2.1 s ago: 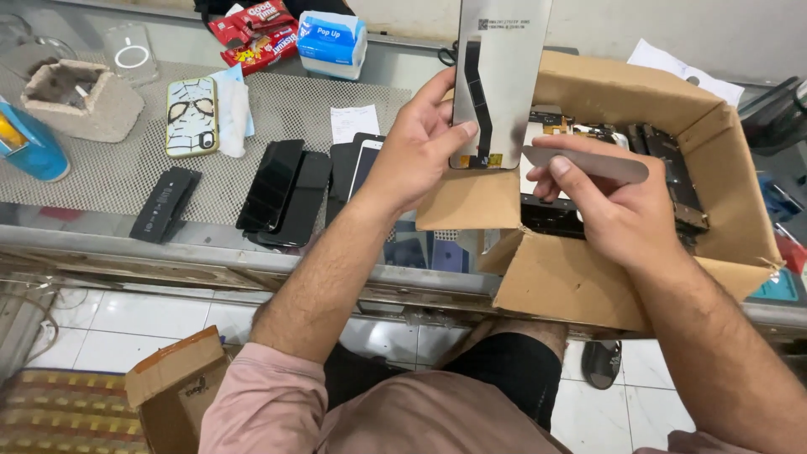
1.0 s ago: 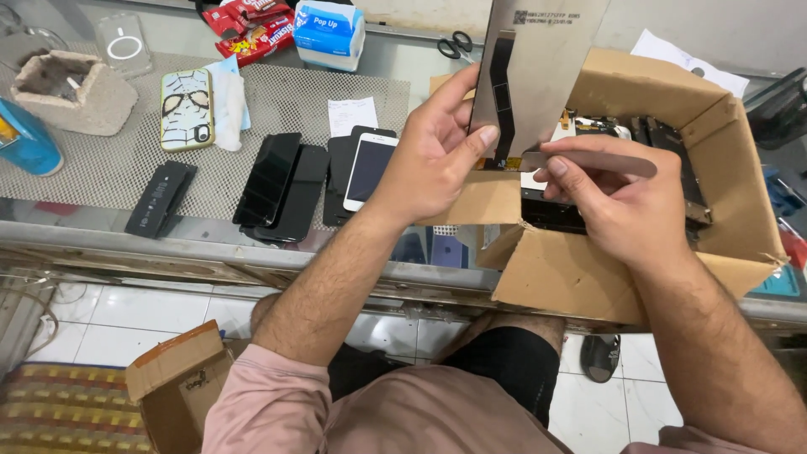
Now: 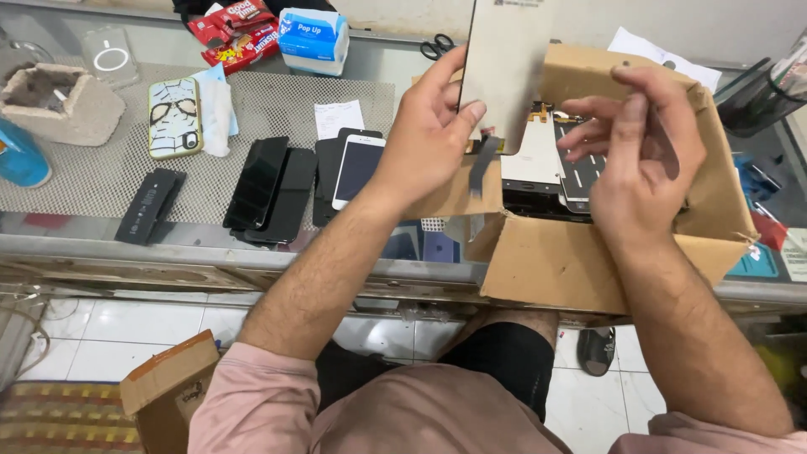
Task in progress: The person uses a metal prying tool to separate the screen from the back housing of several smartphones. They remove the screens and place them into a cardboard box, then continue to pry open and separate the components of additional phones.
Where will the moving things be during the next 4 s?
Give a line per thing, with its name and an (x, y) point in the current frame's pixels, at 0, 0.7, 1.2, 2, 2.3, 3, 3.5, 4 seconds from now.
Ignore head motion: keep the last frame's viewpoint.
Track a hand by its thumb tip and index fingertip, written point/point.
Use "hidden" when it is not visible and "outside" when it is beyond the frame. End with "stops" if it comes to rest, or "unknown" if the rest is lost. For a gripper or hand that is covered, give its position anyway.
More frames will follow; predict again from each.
silver-backed phone screen with black flex cable: (502, 66) (635, 123) (586, 158) stops
flat metal prying tool: (649, 116) (743, 128) (691, 166) (646, 271) (631, 135) outside hidden hidden
white-framed phone screen: (358, 172) (358, 172) (358, 172) (331, 154) (351, 78) (417, 51) (486, 80) (485, 78)
red protective film: hidden hidden hidden hidden (355, 74) (418, 41) (454, 65) (482, 83)
cardboard box of phone screens: (595, 174) (607, 185) (591, 183) (591, 183) (591, 183) (591, 183) (602, 183) (612, 187)
left hand: (484, 105)/(482, 46) (520, 120)/(488, 41) (340, 148)/(334, 142) (347, 159)/(324, 166) (327, 64)/(372, 69) (430, 52)/(445, 69) (505, 132)/(475, 103) (515, 127)/(484, 113)
right hand: (620, 99)/(605, 81) (666, 137)/(697, 129) (638, 158)/(652, 165) (627, 250)/(623, 225) (615, 142)/(581, 99) outside/(599, 12) (691, 158)/(744, 159) (692, 163)/(753, 156)

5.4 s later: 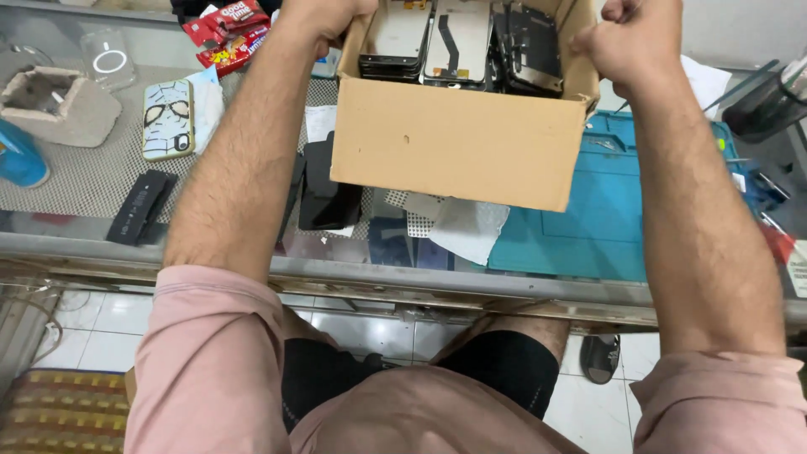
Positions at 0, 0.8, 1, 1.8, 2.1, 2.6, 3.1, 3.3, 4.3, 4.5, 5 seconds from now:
flat metal prying tool: hidden hidden hidden (629, 92) (561, 215) (517, 151) (488, 165) (489, 166) (535, 148) stops
white-framed phone screen: hidden hidden hidden (300, 25) (436, 155) (444, 130) (437, 135) (439, 138) (449, 148) stops
red protective film: hidden hidden hidden (303, 27) (436, 155) (444, 130) (437, 135) (439, 139) (448, 148) stops
cardboard box of phone screens: (463, 76) (467, 66) (484, 60) (477, 70) stops
right hand: (573, 43)/(620, 23) (560, 31)/(604, 10) (573, 25)/(617, 5) (684, 12)/(681, 32) (541, 190)/(551, 184) (481, 148)/(487, 134) (473, 162)/(469, 153) (471, 160)/(470, 153) (518, 140)/(515, 131) stops

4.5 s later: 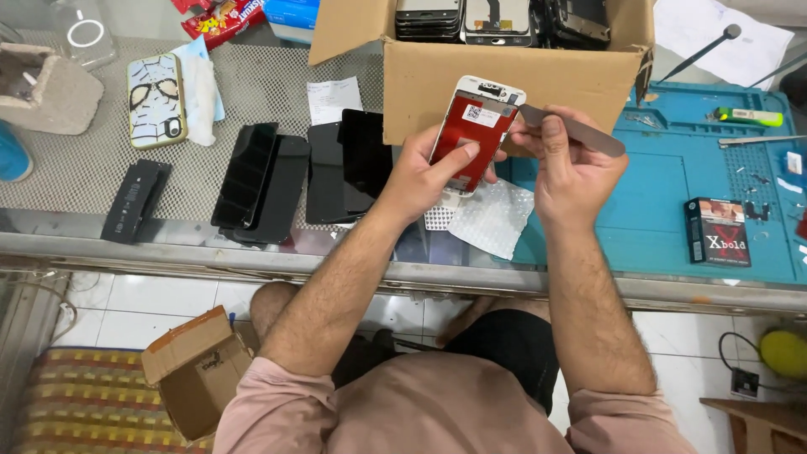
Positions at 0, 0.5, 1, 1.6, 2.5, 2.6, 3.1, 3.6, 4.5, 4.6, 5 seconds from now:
flat metal prying tool: (572, 130) (571, 132) (559, 134) (561, 134) (559, 138) (557, 141) (552, 151) (538, 170) (548, 154) (549, 154) (557, 138)
red protective film: (474, 134) (474, 136) (474, 140) (473, 139) (476, 144) (476, 145) (475, 145) (470, 149) (466, 151) (467, 152) (469, 143)
left hand: (482, 147)/(489, 148) (483, 148)/(490, 152) (483, 150)/(489, 153) (479, 146)/(486, 148) (459, 127)/(499, 138) (468, 128)/(502, 130) (467, 127)/(493, 126) (448, 124)/(486, 125) (462, 130)/(485, 117) stops
right hand: (551, 121)/(547, 109) (549, 122)/(545, 111) (537, 125)/(534, 117) (533, 125)/(533, 115) (513, 131)/(531, 120) (509, 131)/(529, 119) (507, 132)/(516, 127) (500, 142)/(507, 142) (494, 143)/(495, 144) (496, 143)/(498, 144) (507, 129)/(509, 128)

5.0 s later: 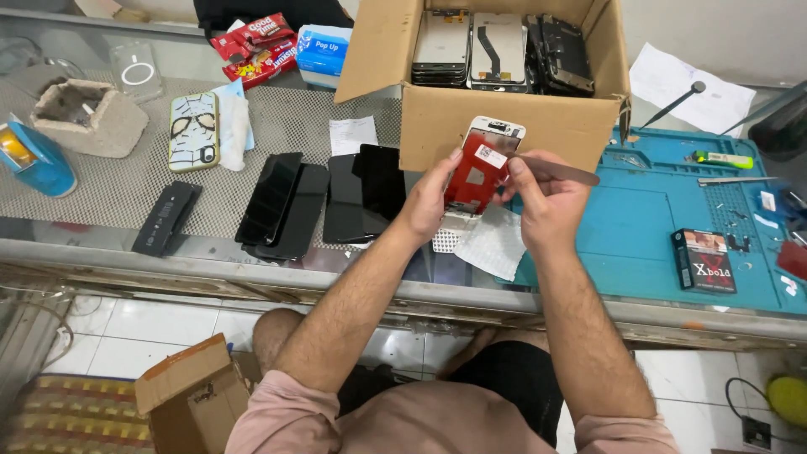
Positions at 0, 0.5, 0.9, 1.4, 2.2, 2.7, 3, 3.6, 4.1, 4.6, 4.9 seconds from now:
flat metal prying tool: (555, 170) (548, 144) (546, 153) (564, 97) (553, 98) (546, 124) (532, 127) (600, 102) (600, 77) (642, 94) (638, 94)
white-framed phone screen: (480, 168) (478, 171) (475, 177) (480, 139) (475, 114) (469, 106) (473, 109) (472, 110) (468, 114) (443, 64) (457, 33)
red protective film: (478, 173) (475, 176) (471, 182) (479, 147) (469, 125) (459, 120) (462, 122) (519, 115) (560, 95) (583, 66) (580, 66)
left hand: (471, 160)/(490, 150) (453, 146)/(474, 143) (461, 142)/(485, 134) (457, 100)/(491, 106) (448, 78)/(488, 103) (440, 76)/(485, 88) (442, 76)/(483, 78) (435, 79)/(459, 68) (439, 81)/(501, 90) (419, 23)/(425, 45) (436, 8)/(433, 23)
right hand: (511, 161)/(513, 161) (503, 145)/(507, 153) (502, 152)/(503, 162) (510, 101)/(511, 111) (513, 90)/(504, 98) (508, 118)/(498, 114) (487, 120)/(487, 119) (567, 99)/(559, 102) (613, 75)/(602, 61) (630, 73)/(623, 68) (616, 72)/(607, 70)

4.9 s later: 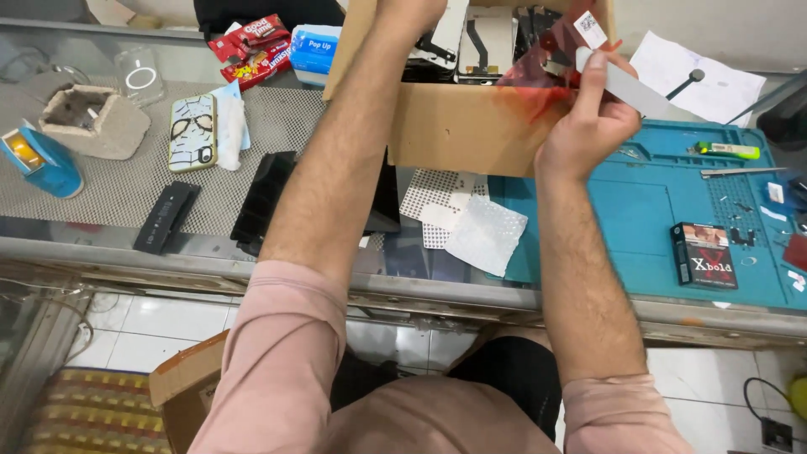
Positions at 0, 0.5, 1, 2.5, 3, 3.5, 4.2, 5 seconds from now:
flat metal prying tool: (625, 84) (620, 78) (773, 83) hidden hidden hidden (467, 216) (504, 211)
white-framed phone screen: (441, 28) (457, 36) (436, 45) stops
red protective film: (556, 57) (562, 52) (652, 73) (803, 189) (803, 189) (803, 189) hidden hidden
black phone screen with orange flex cable and SUPER logo: (386, 199) (386, 199) (386, 199) (386, 199) (386, 199) (386, 199) (378, 182) (294, 156)
left hand: (417, 3)/(415, 19) (442, 12)/(436, 9) (450, 151)/(455, 140) (418, 191)/(423, 174) (418, 198)/(424, 183) (403, 199)/(411, 182) (400, 191)/(353, 161) (291, 158)/(318, 138)
right hand: (602, 63)/(594, 60) (596, 58)/(591, 54) (742, 60)/(740, 76) (608, 162)/(616, 169) unknown

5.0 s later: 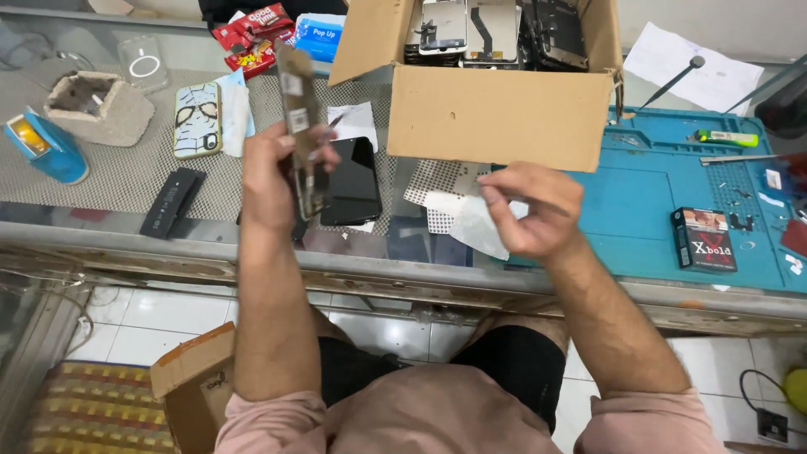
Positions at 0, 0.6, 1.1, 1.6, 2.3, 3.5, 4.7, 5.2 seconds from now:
flat metal prying tool: (504, 192) outside (565, 8) (568, 59) (550, 72) (541, 89) (505, 132) (587, 53)
black phone screen with orange flex cable and SUPER logo: (301, 132) (483, 31) (489, 45) (492, 63) (485, 85) (487, 90) (474, 84) (480, 86)
left hand: (296, 140)/(322, 122) outside/(516, 7) (447, 8)/(496, 5) (447, 44)/(483, 30) (441, 71)/(464, 54) (462, 89)/(468, 58) (489, 111)/(493, 103) (459, 87)/(478, 102)
right hand: (481, 182)/(478, 183) outside (512, 16)/(518, 15) (535, 51)/(527, 50) (507, 74)/(508, 68) (504, 82)/(504, 76) (471, 139)/(473, 136) (560, 65)/(540, 61)

